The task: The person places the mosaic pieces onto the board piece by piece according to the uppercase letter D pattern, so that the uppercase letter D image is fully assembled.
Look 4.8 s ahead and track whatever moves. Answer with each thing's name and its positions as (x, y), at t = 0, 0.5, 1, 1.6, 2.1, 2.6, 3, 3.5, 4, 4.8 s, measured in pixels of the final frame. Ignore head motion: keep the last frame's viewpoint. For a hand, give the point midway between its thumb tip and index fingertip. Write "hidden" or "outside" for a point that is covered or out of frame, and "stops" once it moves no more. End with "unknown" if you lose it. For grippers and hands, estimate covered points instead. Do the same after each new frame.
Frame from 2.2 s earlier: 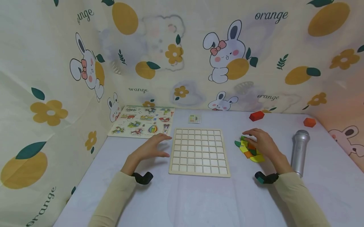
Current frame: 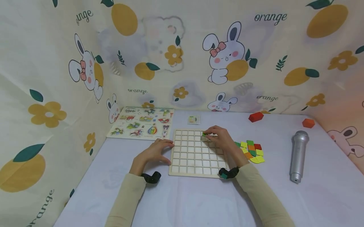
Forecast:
light green square tile: (204, 134) (187, 138) stops
light green square tile: (250, 143) (250, 143) (250, 143) (250, 143) (250, 143) (251, 143) (251, 143) (250, 142) (248, 139) (195, 137)
right hand: (209, 135) (191, 137) (187, 139) (194, 136) (225, 133) (248, 139) (252, 142) (252, 142) (250, 139) (199, 138)

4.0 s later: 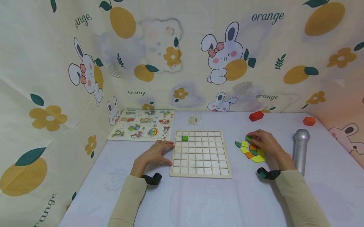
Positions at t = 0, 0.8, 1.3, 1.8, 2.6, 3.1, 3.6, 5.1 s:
light green square tile: (249, 139) (196, 137) (190, 138) stops
yellow quarter-circle tile: (245, 144) (245, 144) (245, 144) (245, 144) (244, 144) (244, 144) (244, 143) (198, 138)
right hand: (251, 138) (199, 138) (195, 139) (198, 138) (240, 139) (246, 143) (246, 143) (201, 140)

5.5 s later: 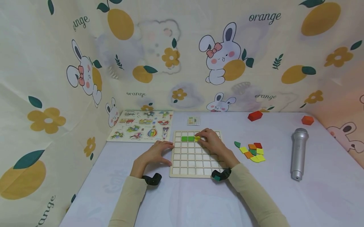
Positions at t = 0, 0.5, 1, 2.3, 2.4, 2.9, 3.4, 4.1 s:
dark green quarter-circle tile: (237, 144) (237, 144) (237, 143) (207, 142) (206, 143) stops
right hand: (200, 139) (216, 140) (238, 142) (210, 143) (208, 143) (207, 145) (207, 144) (233, 139)

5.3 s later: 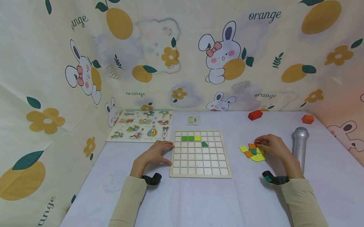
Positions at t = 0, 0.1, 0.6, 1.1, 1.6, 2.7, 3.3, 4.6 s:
red square tile: (258, 144) (258, 144) (258, 143) (247, 140) (217, 143) (205, 150) stops
right hand: (259, 144) (258, 144) (259, 143) (249, 141) (219, 144) (210, 150) (237, 144) (256, 151)

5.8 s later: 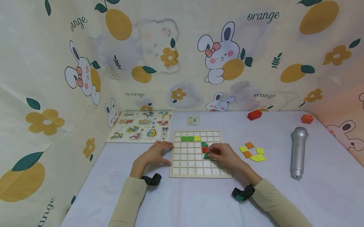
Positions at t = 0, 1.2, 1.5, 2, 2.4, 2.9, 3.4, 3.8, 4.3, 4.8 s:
yellow quarter-circle tile: (255, 158) (255, 158) (255, 158) (255, 158) (255, 158) (255, 158) (255, 158) (254, 157) (252, 157) (226, 155)
right hand: (211, 154) (209, 157) (209, 157) (224, 149) (240, 144) (255, 146) (261, 150) (256, 158) (255, 157) (230, 154)

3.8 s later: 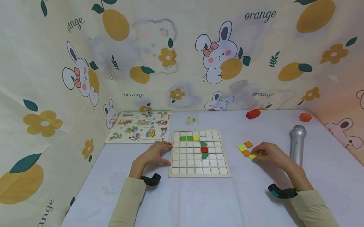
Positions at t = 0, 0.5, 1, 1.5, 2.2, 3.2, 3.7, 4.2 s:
yellow quarter-circle tile: (253, 156) (251, 156) (225, 154) (199, 161) stops
right hand: (255, 156) (253, 156) (228, 154) (203, 160) (199, 161) (200, 164) (210, 153) (234, 143)

